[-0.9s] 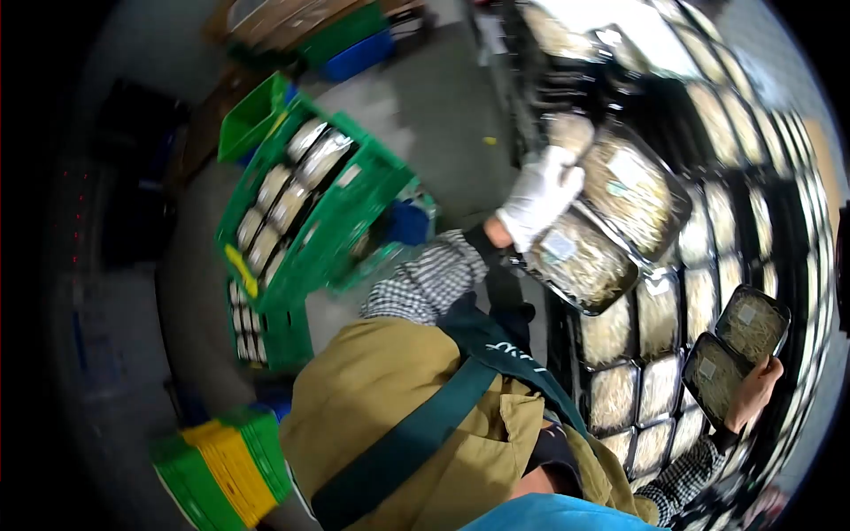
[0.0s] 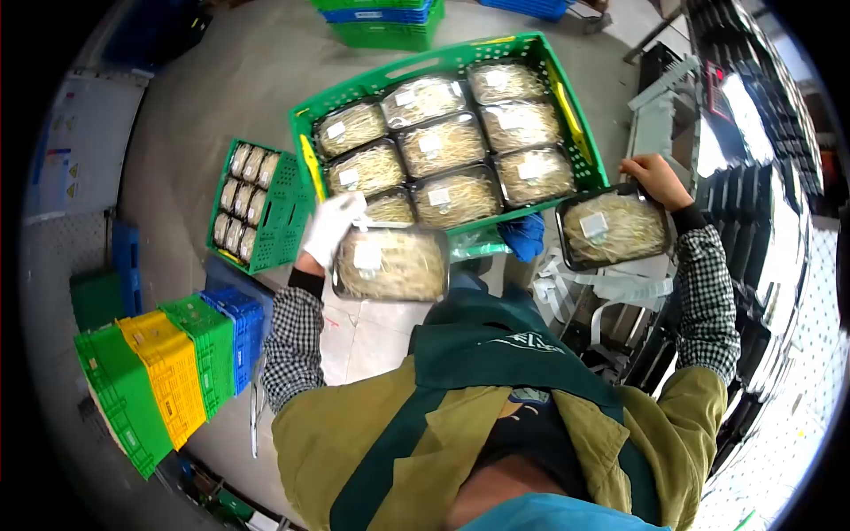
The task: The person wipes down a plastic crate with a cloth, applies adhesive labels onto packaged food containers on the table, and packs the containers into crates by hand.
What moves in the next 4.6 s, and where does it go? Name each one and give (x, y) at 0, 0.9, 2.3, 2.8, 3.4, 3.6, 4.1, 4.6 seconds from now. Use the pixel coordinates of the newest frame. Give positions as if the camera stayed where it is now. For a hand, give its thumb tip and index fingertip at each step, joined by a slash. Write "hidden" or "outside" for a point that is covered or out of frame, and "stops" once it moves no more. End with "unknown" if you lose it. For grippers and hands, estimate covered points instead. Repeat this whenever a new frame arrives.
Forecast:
black tray of bean sprouts: hidden hidden (708, 416) (686, 421) (718, 406) (680, 336) (376, 218) hidden
black tray of bean sprouts: hidden hidden (688, 439) (690, 435) (693, 428) (637, 396) (384, 286) (444, 209)
pair of black bean sprout trays: hidden hidden (613, 516) (619, 518) (663, 481) (681, 417) (488, 126) (526, 149)
left hand: (362, 197)/(365, 196) (488, 162)/(473, 125) (715, 418)/(718, 412) (716, 430)/(717, 419) (727, 397)/(729, 391) (664, 334)/(662, 323) (332, 241)/(327, 238) (389, 167)/(397, 165)
right hand: (622, 162)/(622, 169) (646, 308)/(645, 301) (605, 529)/outside outside (682, 498)/(687, 497) (714, 441)/(723, 434) (525, 93)/(528, 90) (564, 154)/(560, 147)

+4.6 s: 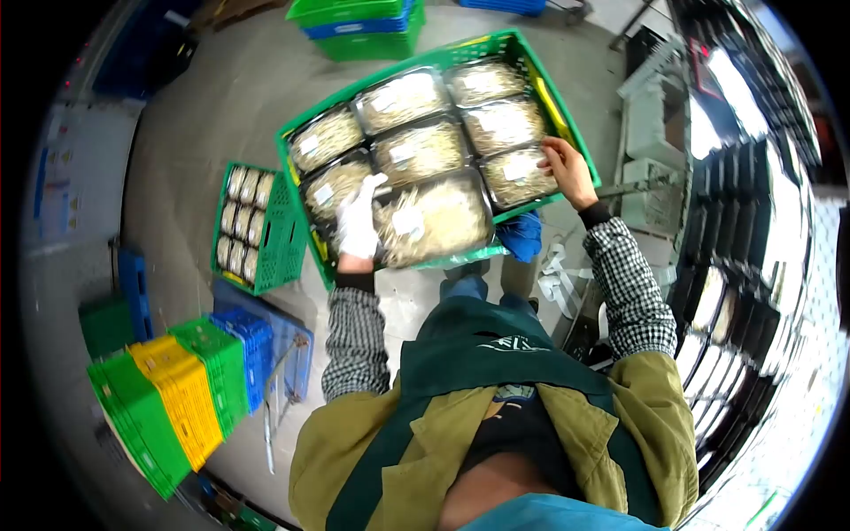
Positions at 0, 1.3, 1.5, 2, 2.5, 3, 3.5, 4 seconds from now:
black tray of bean sprouts: (432, 219) hidden hidden hidden (447, 202) stops
black tray of bean sprouts: hidden (698, 461) (697, 461) (703, 452) (650, 211) (415, 102) (196, 221) (196, 221)
pair of black bean sprout trays: hidden (645, 517) (646, 515) (658, 490) (675, 491) (675, 270) (495, 93) (495, 93)
left hand: (374, 183)/(382, 180) (708, 445)/(713, 435) (709, 447)/(708, 444) (707, 435)/(710, 429) (611, 234)/(609, 222) (431, 120)/(412, 107) (312, 217)/(297, 219) (306, 206)/(301, 212)
right hand: (548, 151)/(544, 145) (639, 520)/(635, 519) (639, 519)/(635, 520) (657, 503)/(653, 505) (690, 503)/(685, 508) (726, 274)/(729, 261) (552, 115)/(565, 93) (550, 97)/(557, 101)

